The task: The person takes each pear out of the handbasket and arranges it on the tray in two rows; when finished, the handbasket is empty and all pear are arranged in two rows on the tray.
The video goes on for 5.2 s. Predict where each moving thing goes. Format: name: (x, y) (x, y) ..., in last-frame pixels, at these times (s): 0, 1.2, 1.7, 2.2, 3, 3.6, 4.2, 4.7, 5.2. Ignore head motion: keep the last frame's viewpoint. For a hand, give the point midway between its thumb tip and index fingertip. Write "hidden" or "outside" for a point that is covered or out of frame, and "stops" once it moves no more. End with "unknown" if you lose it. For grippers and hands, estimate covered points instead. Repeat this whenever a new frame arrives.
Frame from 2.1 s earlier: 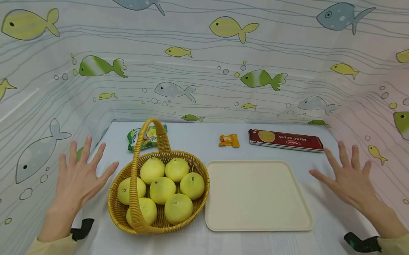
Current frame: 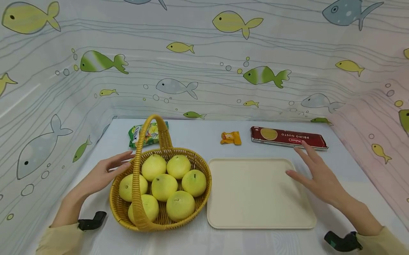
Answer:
right hand: (288, 160) (207, 170) (194, 174) (187, 181) stops

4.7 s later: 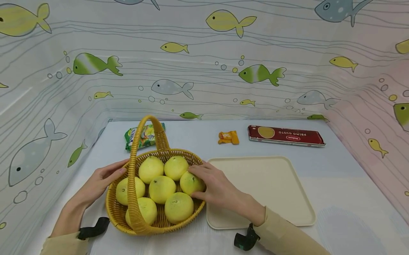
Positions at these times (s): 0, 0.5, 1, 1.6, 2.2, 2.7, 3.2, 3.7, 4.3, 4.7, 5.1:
yellow-green pear: (192, 183) (192, 182) (193, 179) (194, 175) (200, 170) (208, 164) (214, 159) (218, 158) (217, 165) stops
right hand: (185, 184) (185, 183) (187, 180) (190, 176) (195, 171) (202, 165) (209, 159) (212, 157) (211, 164) stops

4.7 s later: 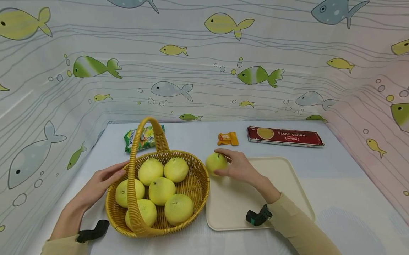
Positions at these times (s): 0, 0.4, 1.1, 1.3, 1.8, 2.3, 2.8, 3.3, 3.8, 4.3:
right hand: (210, 163) (210, 162) (210, 162) (210, 162) (211, 162) (214, 152) (198, 156) (187, 168) (173, 190) (169, 204)

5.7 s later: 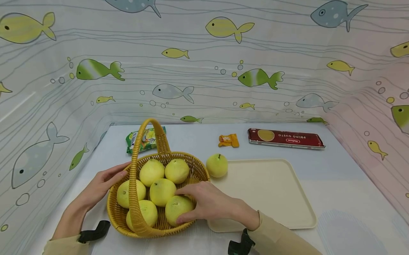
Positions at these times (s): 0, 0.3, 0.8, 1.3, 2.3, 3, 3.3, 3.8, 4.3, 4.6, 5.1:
yellow-green pear: (179, 211) (179, 211) (179, 211) (179, 211) (178, 209) (180, 204) (181, 203) (185, 198) (191, 190) (196, 185) (204, 178)
right hand: (170, 210) (170, 210) (171, 210) (171, 208) (172, 206) (174, 202) (174, 200) (178, 195) (184, 187) (189, 182) (198, 175)

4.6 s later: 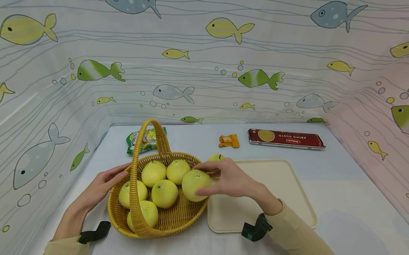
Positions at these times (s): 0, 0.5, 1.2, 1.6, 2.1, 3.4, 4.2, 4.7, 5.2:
yellow-green pear: (197, 186) (205, 178) (230, 166) (241, 159) (242, 158) (239, 165) stops
right hand: (190, 183) (199, 176) (228, 162) (238, 156) (239, 155) (235, 160) (235, 160) (234, 161) (235, 157)

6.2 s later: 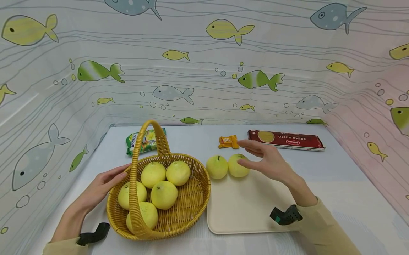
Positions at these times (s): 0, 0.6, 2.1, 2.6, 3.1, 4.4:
right hand: (235, 154) (211, 165) (171, 168) (171, 169) (173, 170) (173, 174)

